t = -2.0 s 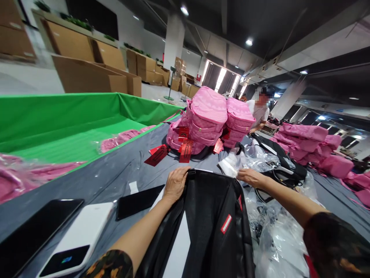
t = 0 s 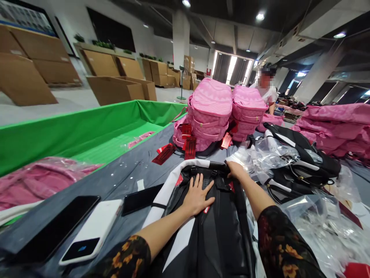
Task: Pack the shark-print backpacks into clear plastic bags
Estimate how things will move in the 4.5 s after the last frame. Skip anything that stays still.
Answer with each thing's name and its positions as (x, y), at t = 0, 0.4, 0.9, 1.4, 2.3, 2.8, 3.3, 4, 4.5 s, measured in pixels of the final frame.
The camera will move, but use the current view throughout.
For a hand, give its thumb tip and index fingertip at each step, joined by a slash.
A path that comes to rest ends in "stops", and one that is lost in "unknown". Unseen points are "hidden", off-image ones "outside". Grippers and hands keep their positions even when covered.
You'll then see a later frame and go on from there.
black and white backpack: (202, 224) (203, 221) (197, 222) (198, 223) (199, 249) stops
clear plastic bag: (315, 228) (315, 228) (315, 228) (315, 228) (315, 228) (318, 265) outside (222, 220) (185, 174)
left hand: (213, 196)/(213, 179) (214, 182)/(212, 170) (207, 240)/(208, 236) (209, 238)/(208, 237) (199, 271)/(206, 238) (261, 255)/(258, 246) (254, 277)/(240, 273) (191, 232)/(188, 217) (222, 265)/(226, 260)
right hand: (230, 176)/(226, 166) (225, 177)/(224, 168) (202, 201)/(201, 188) outside/(188, 265) outside/(243, 277) outside/(260, 257) (307, 208)/(310, 203) (299, 112)/(299, 109) (269, 151)/(264, 138)

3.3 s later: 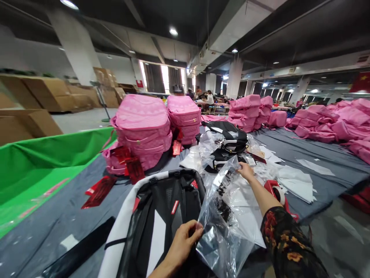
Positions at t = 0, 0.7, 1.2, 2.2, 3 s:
clear plastic bag: (225, 216) (169, 206) (122, 193) (137, 222) (130, 221)
left hand: (206, 226)/(202, 233) (137, 226)/(137, 222) (172, 229)/(177, 226) (113, 268)/outside (152, 272)/outside
right hand: (237, 167)/(238, 163) (199, 111)/(200, 108) (197, 142)/(191, 134) (180, 274)/outside outside/(164, 270)

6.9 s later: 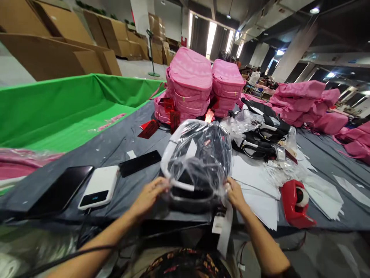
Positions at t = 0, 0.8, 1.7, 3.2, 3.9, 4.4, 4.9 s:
clear plastic bag: (198, 161) (190, 166) (192, 161) (185, 163) (199, 172) (200, 171) (200, 177)
left hand: (166, 186)/(163, 190) (217, 206)/(206, 207) (220, 220)/(216, 224) (221, 161)/(223, 157) (216, 203)/(223, 195) (147, 194)/(141, 200) unknown
right hand: (227, 184)/(225, 188) (227, 210)/(227, 215) (220, 242)/(216, 234) (217, 205)/(212, 203) (239, 216)/(240, 212) (256, 216)/(257, 221) (262, 229)/(265, 243)

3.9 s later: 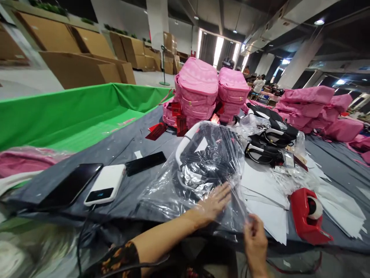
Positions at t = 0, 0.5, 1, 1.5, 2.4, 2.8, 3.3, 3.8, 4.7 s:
clear plastic bag: (202, 174) (203, 173) (202, 178) (202, 179) (206, 179) (204, 176) (205, 172) (204, 170) (208, 165)
left hand: (218, 207)/(226, 199) (149, 193)/(143, 198) unknown
right hand: (243, 223)/(243, 219) (261, 224)/(263, 230) (269, 240)/(272, 256) (277, 245)/(277, 251) (256, 214)/(258, 223) (259, 217)/(258, 221) (266, 229)/(262, 227) (262, 201)/(256, 204) (261, 191)/(256, 196)

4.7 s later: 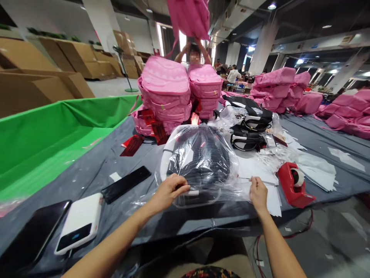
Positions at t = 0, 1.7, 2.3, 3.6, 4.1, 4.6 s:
left hand: (189, 185)/(184, 192) (194, 186)/(183, 191) (191, 183)/(183, 192) (169, 185)/(170, 183) unknown
right hand: (251, 175)/(248, 181) (281, 192)/(289, 207) (210, 181)/(214, 172) (310, 181)/(310, 190) (304, 184)/(306, 193) (290, 188)/(296, 204)

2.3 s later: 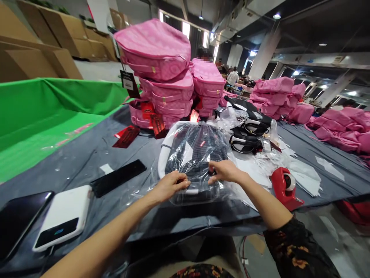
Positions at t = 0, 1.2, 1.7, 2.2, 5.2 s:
left hand: (191, 182)/(181, 190) (168, 182)/(168, 181) unknown
right hand: (209, 181)/(213, 172) (301, 187)/(300, 196) (295, 189)/(296, 198) (284, 193)/(288, 208) (180, 196)/(179, 193)

